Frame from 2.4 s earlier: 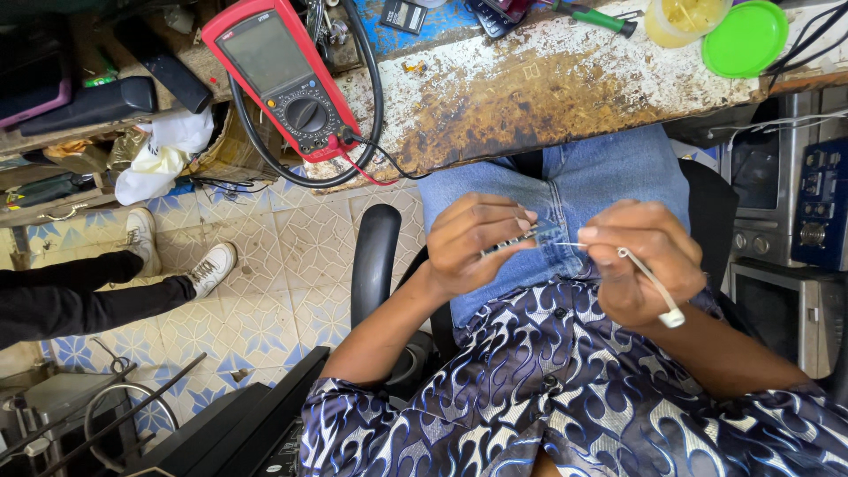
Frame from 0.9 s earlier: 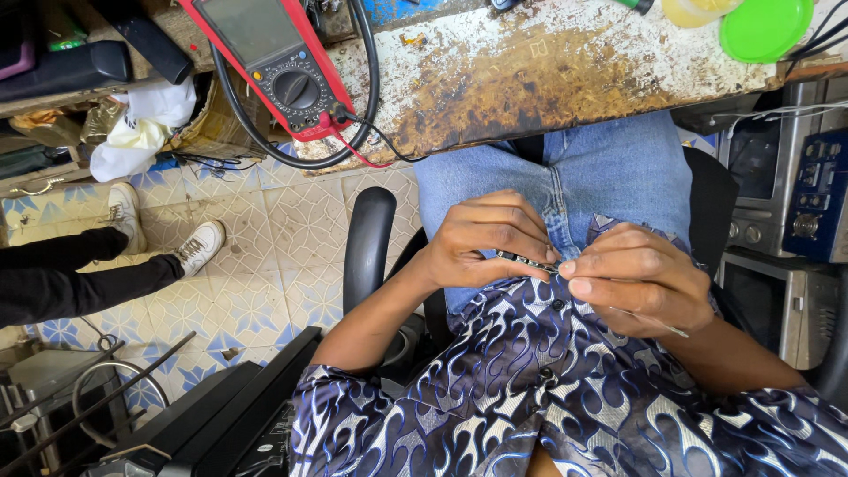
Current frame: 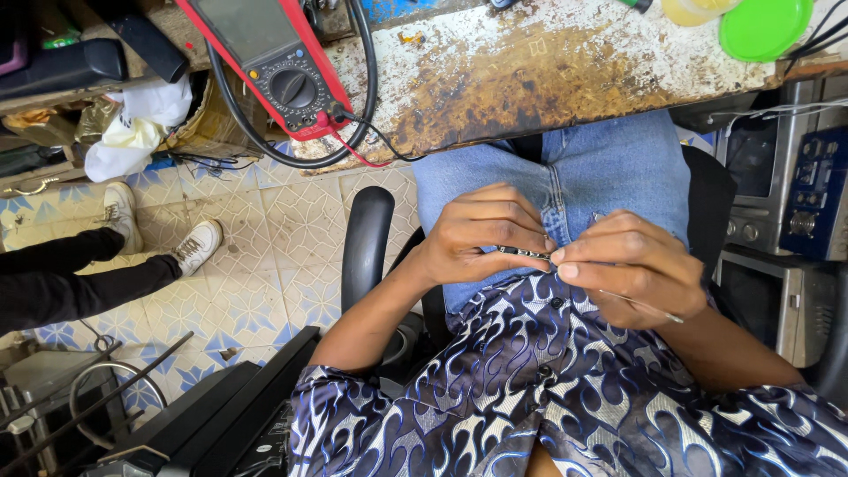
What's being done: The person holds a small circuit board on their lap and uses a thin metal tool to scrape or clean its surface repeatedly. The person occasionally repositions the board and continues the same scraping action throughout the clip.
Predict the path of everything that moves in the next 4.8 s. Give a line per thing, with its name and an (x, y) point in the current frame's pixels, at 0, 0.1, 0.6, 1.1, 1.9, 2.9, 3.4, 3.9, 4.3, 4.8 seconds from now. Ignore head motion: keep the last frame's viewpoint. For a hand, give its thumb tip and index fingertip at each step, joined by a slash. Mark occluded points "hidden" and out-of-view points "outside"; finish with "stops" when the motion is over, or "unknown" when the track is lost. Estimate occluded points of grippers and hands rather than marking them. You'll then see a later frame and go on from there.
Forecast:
opened metal safety pin: (616, 295) (619, 295) (624, 298) (640, 274) (622, 296) (620, 283) (616, 277) (624, 285) (612, 290) (608, 276)
left hand: (545, 271)/(550, 251) (546, 270)/(551, 250) (553, 271)/(557, 252) (547, 264)/(549, 245) (547, 263)/(549, 248) (558, 258)/(556, 248) (559, 258)/(557, 248) (557, 255)/(556, 248) (557, 251)/(553, 242) (558, 248)/(556, 238)
right hand: (569, 277)/(564, 269) (572, 281)/(565, 271) (571, 279)/(567, 273) (596, 261)/(596, 261) (578, 281)/(584, 276) (568, 259)/(563, 267) (571, 255)/(554, 266) (574, 260)/(562, 265) (575, 260)/(557, 269) (570, 251)/(557, 259)

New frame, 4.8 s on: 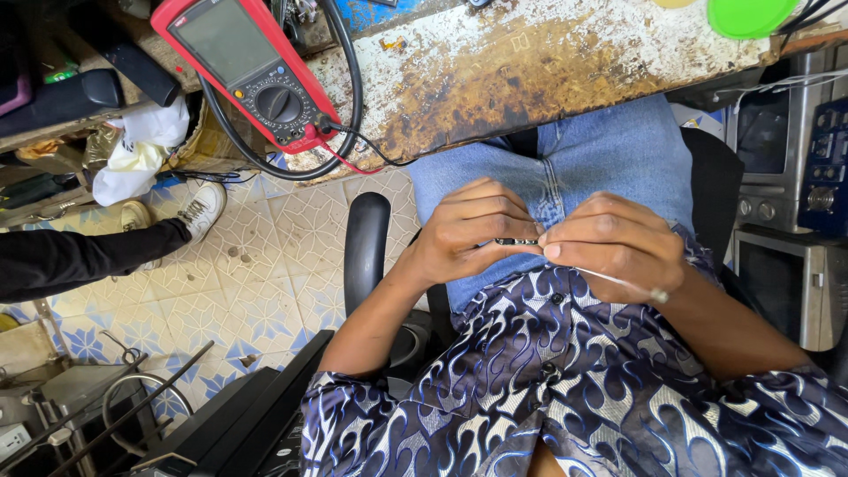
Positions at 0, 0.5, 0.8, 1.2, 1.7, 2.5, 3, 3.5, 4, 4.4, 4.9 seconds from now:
opened metal safety pin: (594, 273) (609, 276) (616, 287) (605, 290) (605, 284) (597, 273) (592, 246) (591, 242) (600, 249) (604, 281) (602, 281)
right hand: (554, 250)/(542, 258) (561, 253)/(551, 259) (571, 276)/(570, 263) (562, 276)/(558, 263) (567, 274)/(561, 261) (553, 251)/(538, 261) (552, 241)/(534, 253) (554, 246)/(537, 255) (558, 251)/(541, 260) (557, 264)/(541, 273) (561, 259)/(538, 268)

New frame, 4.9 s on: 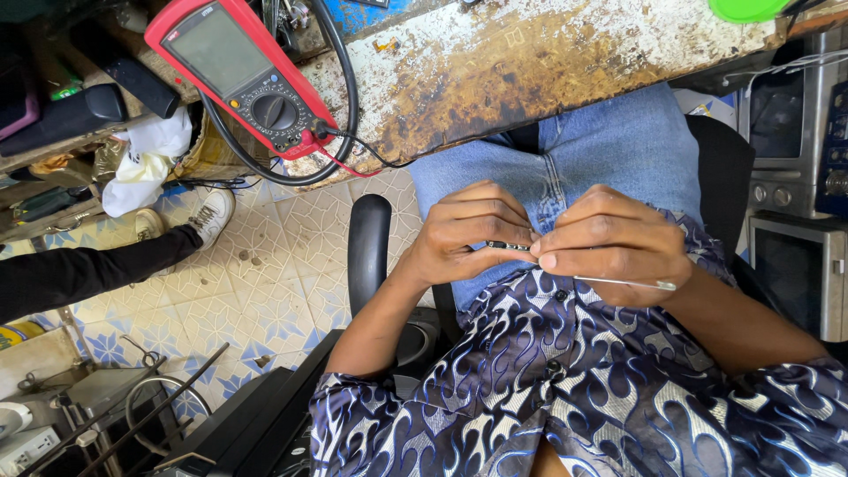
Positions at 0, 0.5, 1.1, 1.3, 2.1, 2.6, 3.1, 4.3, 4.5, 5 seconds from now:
small blue circuit board: (513, 245) (515, 230) (523, 229) (519, 222) (500, 186) (502, 204) (505, 203) (514, 206) stops
opened metal safety pin: (599, 280) (593, 231) (587, 165) (610, 155) (554, 96) (555, 94) (619, 149) (606, 219) stops
left hand: (539, 253)/(536, 246) (541, 247)/(537, 237) (537, 234)/(544, 225) (535, 227)/(541, 216) (479, 202)/(523, 208) (502, 207)/(513, 199) (485, 199)/(508, 199) (497, 212)/(527, 198) (499, 205)/(524, 196) (497, 201)/(525, 191)
right hand: (557, 259)/(535, 268) (553, 227)/(537, 242) (563, 201)/(552, 199) (582, 188)/(567, 181) (568, 107)/(563, 94) (568, 107)/(563, 91) (602, 166)/(606, 149) (555, 208)/(575, 216) (554, 208)/(575, 214) (550, 204)/(568, 211)

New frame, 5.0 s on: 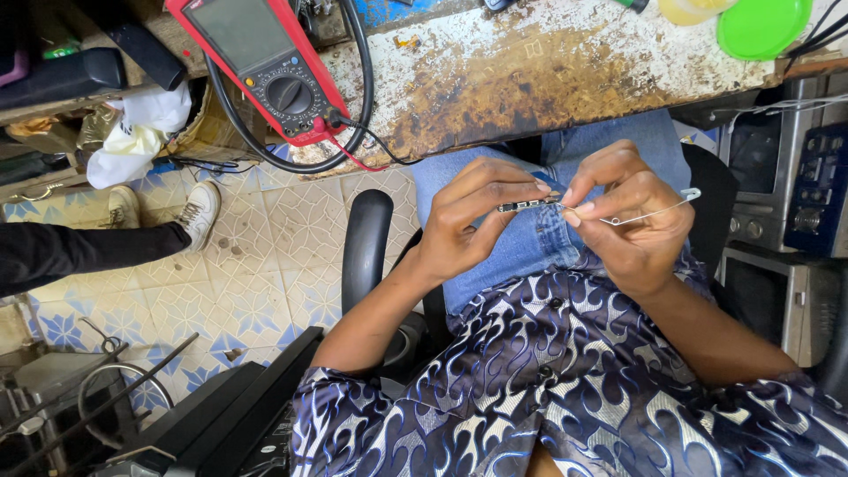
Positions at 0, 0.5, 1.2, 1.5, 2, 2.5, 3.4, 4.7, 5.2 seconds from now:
small blue circuit board: (531, 201) (532, 203) (535, 206) (535, 205) (537, 201) (538, 201) (541, 220) (539, 231) (539, 232)
opened metal safety pin: (621, 221) (621, 226) (620, 233) (618, 233) (616, 222) (610, 213) (632, 233) (638, 251) (638, 253)
left hand: (516, 202)/(544, 194) (514, 202)/(544, 195) (519, 204)/(545, 200) (520, 201)/(545, 197) (529, 200)/(547, 195) (530, 198)/(549, 196) (525, 221)/(552, 220) (523, 226)/(551, 230) (522, 221)/(552, 231)
right hand: (567, 209)/(585, 217) (568, 213)/(582, 223) (569, 216)/(584, 227) (566, 211)/(582, 226) (559, 201)/(570, 216) (561, 196)/(565, 211) (580, 230)/(586, 231) (586, 250)/(595, 250) (588, 250)/(594, 249)

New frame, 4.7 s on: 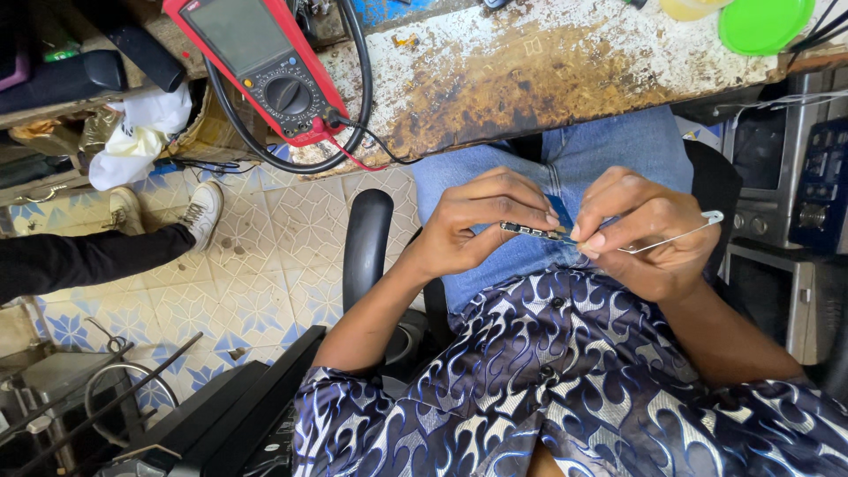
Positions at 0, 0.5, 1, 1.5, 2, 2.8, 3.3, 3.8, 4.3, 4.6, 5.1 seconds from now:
opened metal safety pin: (639, 249) (638, 251) (635, 256) (631, 270) (630, 266) (633, 263) (628, 260) (629, 248) (624, 242) (625, 238) (631, 239)
right hand: (586, 248)/(595, 248) (588, 248)/(594, 247) (581, 250)/(589, 252) (571, 254)/(579, 257) (569, 261)/(581, 264) (577, 257)/(587, 259) (571, 247)/(582, 256) (578, 253)/(593, 254) (577, 253)/(594, 252) (572, 244)/(586, 247) (576, 245)/(593, 244)

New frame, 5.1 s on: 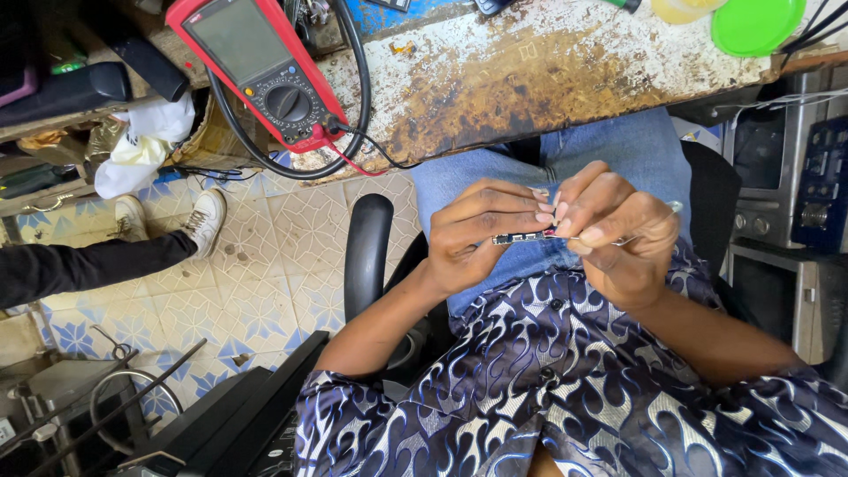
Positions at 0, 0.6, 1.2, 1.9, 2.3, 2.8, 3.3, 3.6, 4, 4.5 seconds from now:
opened metal safety pin: (625, 240) (627, 259) (625, 257) (614, 256) (618, 241) (618, 274) (606, 247) (606, 260) stops
left hand: (524, 223)/(544, 224) (505, 225)/(541, 223) (519, 225)/(546, 227) (516, 233)/(541, 229) (515, 233)/(540, 228) (508, 237)/(539, 234) (508, 224)/(533, 219) (505, 230)/(533, 224) (507, 228)/(534, 226) (510, 224)/(536, 221)
right hand: (571, 246)/(588, 245) (582, 253)/(590, 257) (571, 253)/(585, 260) (561, 254)/(571, 256) (566, 253)/(571, 243) (571, 264)/(563, 261) (577, 241)/(562, 228) (580, 249)/(563, 234) (578, 249)/(566, 234) (586, 246)/(568, 230)

